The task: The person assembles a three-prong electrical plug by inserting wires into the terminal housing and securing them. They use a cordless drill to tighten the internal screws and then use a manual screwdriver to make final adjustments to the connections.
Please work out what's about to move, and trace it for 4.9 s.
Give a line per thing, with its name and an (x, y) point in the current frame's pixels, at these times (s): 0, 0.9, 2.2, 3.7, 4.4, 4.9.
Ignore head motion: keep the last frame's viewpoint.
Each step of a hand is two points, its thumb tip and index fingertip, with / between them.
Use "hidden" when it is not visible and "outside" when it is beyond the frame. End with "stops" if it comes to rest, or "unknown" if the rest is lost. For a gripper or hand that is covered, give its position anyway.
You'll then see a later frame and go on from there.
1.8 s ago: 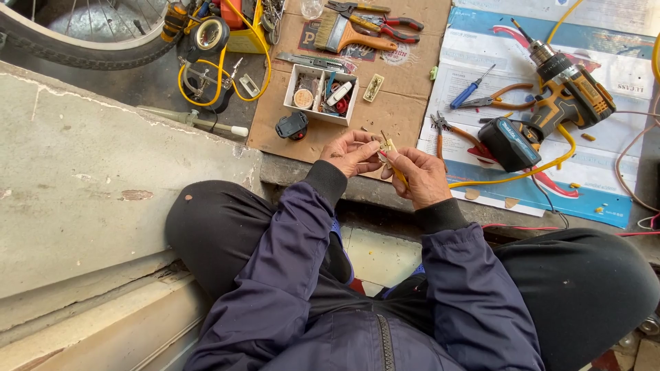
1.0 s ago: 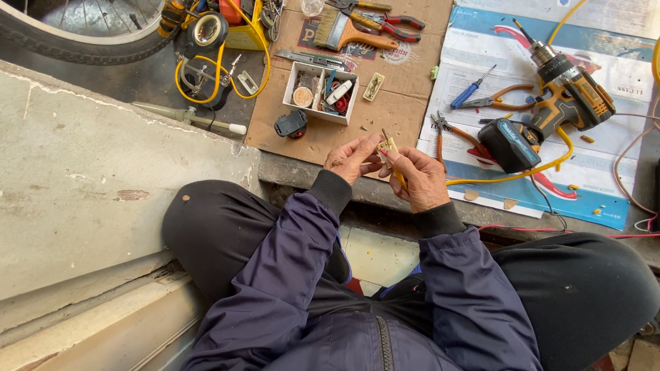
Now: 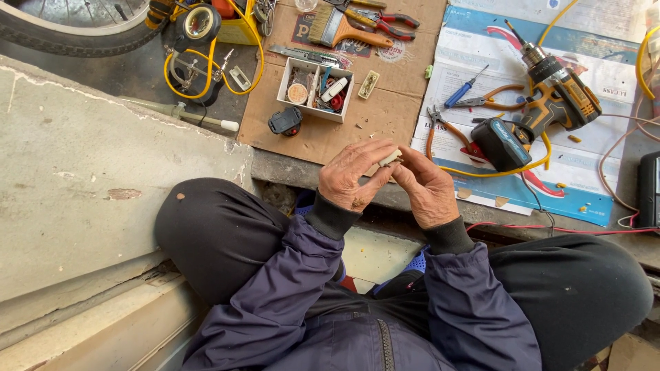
cream plug body with metal prongs: (390, 158) (402, 168) (385, 156) (374, 152) (388, 153) (393, 148)
yellow power cable: (493, 174) (499, 172) (506, 179) (499, 177) (490, 169) (494, 164)
left hand: (399, 163)/(395, 148) (405, 172)/(406, 161) (390, 153)/(386, 151) (386, 148)/(386, 152) (395, 157)/(393, 157) (401, 158)/(398, 161)
right hand: (392, 166)/(393, 143) (417, 165)/(420, 162) (385, 167)/(380, 175) (391, 156)/(387, 160) (398, 128)/(398, 132) (399, 148)/(400, 149)

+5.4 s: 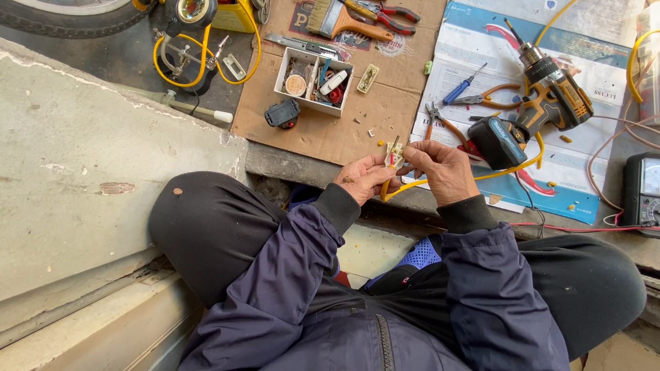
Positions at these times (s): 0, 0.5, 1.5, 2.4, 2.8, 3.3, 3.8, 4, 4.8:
cream plug body with metal prongs: (394, 156) (390, 158) (384, 157) (385, 160) (358, 155) (359, 155) (372, 155) (376, 158) (377, 160)
yellow power cable: (491, 175) (491, 179) (488, 181) (488, 182) (480, 185) (474, 184) (482, 181) (487, 183) (479, 187)
left hand: (395, 172)/(395, 160) (391, 169)/(389, 157) (387, 170)/(383, 155) (387, 171)/(382, 160) (363, 166)/(359, 160) (363, 163)/(358, 157) (377, 164)/(371, 156) (382, 168)/(376, 160) (386, 170)/(381, 164)
right hand: (404, 149)/(406, 153) (397, 147)/(400, 151) (391, 146)/(394, 152) (390, 149)/(393, 153) (384, 136)/(386, 134) (374, 139)/(380, 138) (381, 154)/(383, 156) (384, 157)/(385, 160) (381, 167)/(383, 165)

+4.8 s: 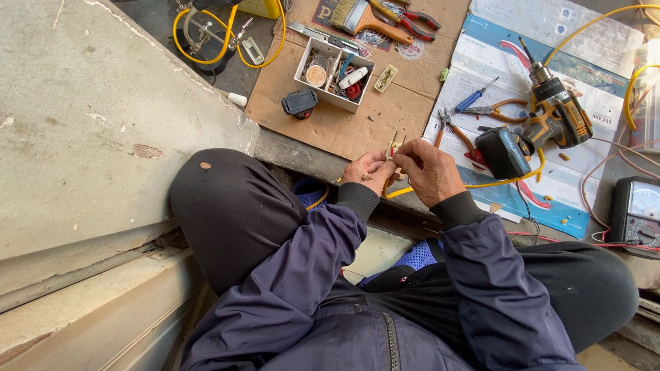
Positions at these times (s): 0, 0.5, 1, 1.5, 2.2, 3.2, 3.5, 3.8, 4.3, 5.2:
yellow power cable: (491, 183) (491, 183) (491, 183) (493, 183) (496, 189) (494, 183) (494, 182) (494, 183) (500, 184) (508, 182)
left hand: (401, 161)/(396, 155) (404, 162)/(402, 153) (403, 153)/(399, 147) (395, 154)/(396, 148) (384, 148)/(388, 147) (396, 153)/(395, 146) (397, 154)/(397, 146) (397, 154)/(394, 147) (397, 152)/(394, 145) (401, 134)/(392, 144)
right hand: (398, 157)/(400, 155) (394, 153)/(398, 156) (397, 151)/(409, 143) (397, 150)/(395, 151) (412, 148)/(403, 145) (398, 150)/(396, 158) (398, 150)/(395, 158) (399, 152)/(395, 160) (394, 163)/(398, 156) (402, 158)/(401, 149)

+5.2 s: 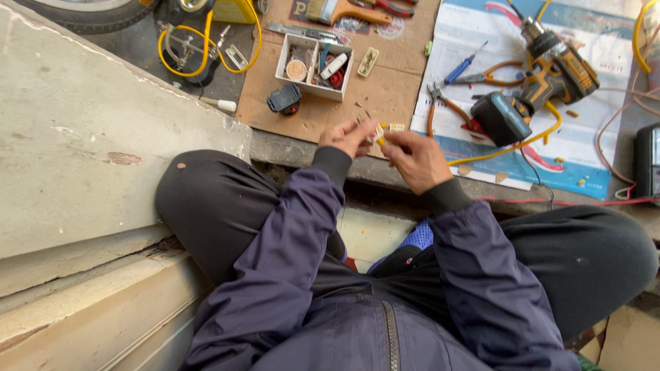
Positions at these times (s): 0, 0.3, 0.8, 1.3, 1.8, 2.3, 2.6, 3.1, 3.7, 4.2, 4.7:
cream plug body with metal prongs: (375, 132) (357, 115) (330, 111) (364, 147) (405, 162) (416, 163) (423, 159) (416, 162) (433, 162) (431, 163) (408, 160)
yellow power cable: (493, 155) (502, 150) (489, 139) (494, 146) (491, 123) (496, 122) (493, 122) (491, 130) (494, 131) (492, 133) (489, 138)
left hand: (378, 122)/(373, 132) (362, 102)/(353, 104) (333, 99)/(327, 102) (365, 141)/(361, 146) (406, 154)/(403, 161) (413, 158)/(415, 165) (425, 156)/(420, 160) (421, 158)/(415, 165) (433, 160)/(431, 164) (434, 164)/(429, 163) (408, 164)/(408, 159)
right hand: (382, 145)/(381, 136) (366, 132)/(362, 120) (341, 115)/(338, 115) (369, 150)/(374, 151) (411, 165)/(413, 167) (421, 171)/(421, 173) (426, 162)/(428, 164) (421, 165)/(420, 166) (440, 166)/(439, 168) (439, 168)/(437, 167) (414, 161)/(414, 162)

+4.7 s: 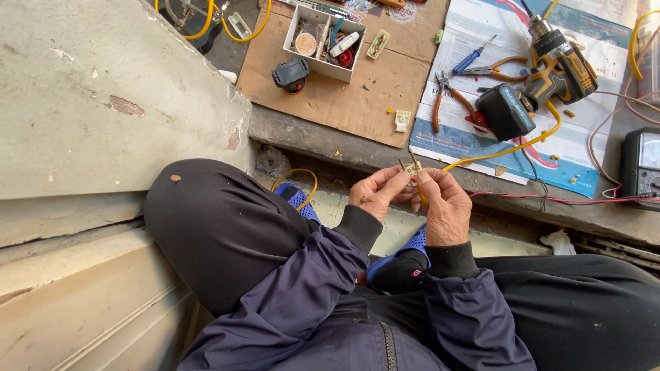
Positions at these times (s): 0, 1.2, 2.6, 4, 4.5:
cream plug body with metal prongs: (412, 170) (388, 163) (378, 147) (379, 172) (384, 174)
cream plastic plug cover: (402, 121) (402, 121) (402, 121) (384, 174) (386, 175)
yellow power cable: (500, 154) (495, 171) (496, 165) (498, 175) (498, 177)
left hand: (413, 174)/(411, 168) (394, 151)/(387, 153) (380, 135)/(379, 136) (380, 154)/(377, 159) (384, 157)/(382, 160)
right hand: (420, 172)/(419, 172) (388, 175)/(402, 161) (399, 152)/(406, 144) (397, 176)/(393, 164) (390, 183)/(392, 167)

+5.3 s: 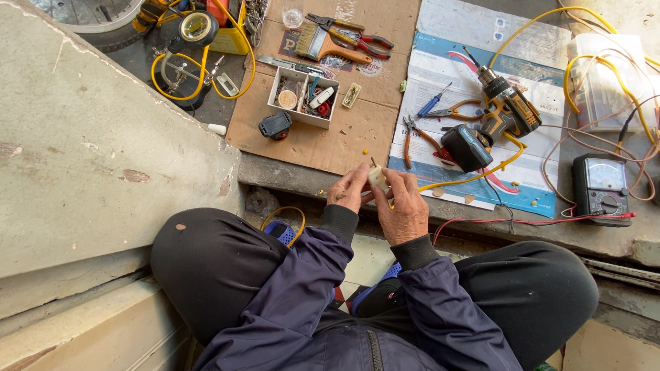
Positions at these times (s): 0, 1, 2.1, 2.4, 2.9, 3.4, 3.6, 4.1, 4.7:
cream plug body with metal prongs: (377, 179) (372, 169) (381, 182) (375, 183) (379, 183) (372, 172) (369, 167) (361, 164) (359, 166)
cream plastic plug cover: (379, 178) (374, 167) (386, 179) (380, 180) (383, 182) (373, 170) (371, 167) (366, 161) (375, 149)
yellow power cable: (474, 178) (464, 168) (503, 165) (503, 163) (498, 169) (480, 172) (475, 176) (469, 177) (461, 183)
left hand: (374, 166)/(373, 165) (380, 173)/(375, 162) (371, 186)/(377, 169) (368, 187)/(375, 171) (375, 187)/(381, 171) (374, 168)/(367, 164) (370, 159)/(367, 159) (354, 148)/(358, 152) (364, 162)/(354, 156)
right hand: (374, 186)/(384, 172) (376, 186)/(387, 165) (393, 195)/(400, 188) (385, 194)/(398, 191) (388, 197)/(395, 197) (379, 184)/(387, 170) (372, 180)/(380, 170) (367, 172)/(376, 166) (373, 155)/(379, 158)

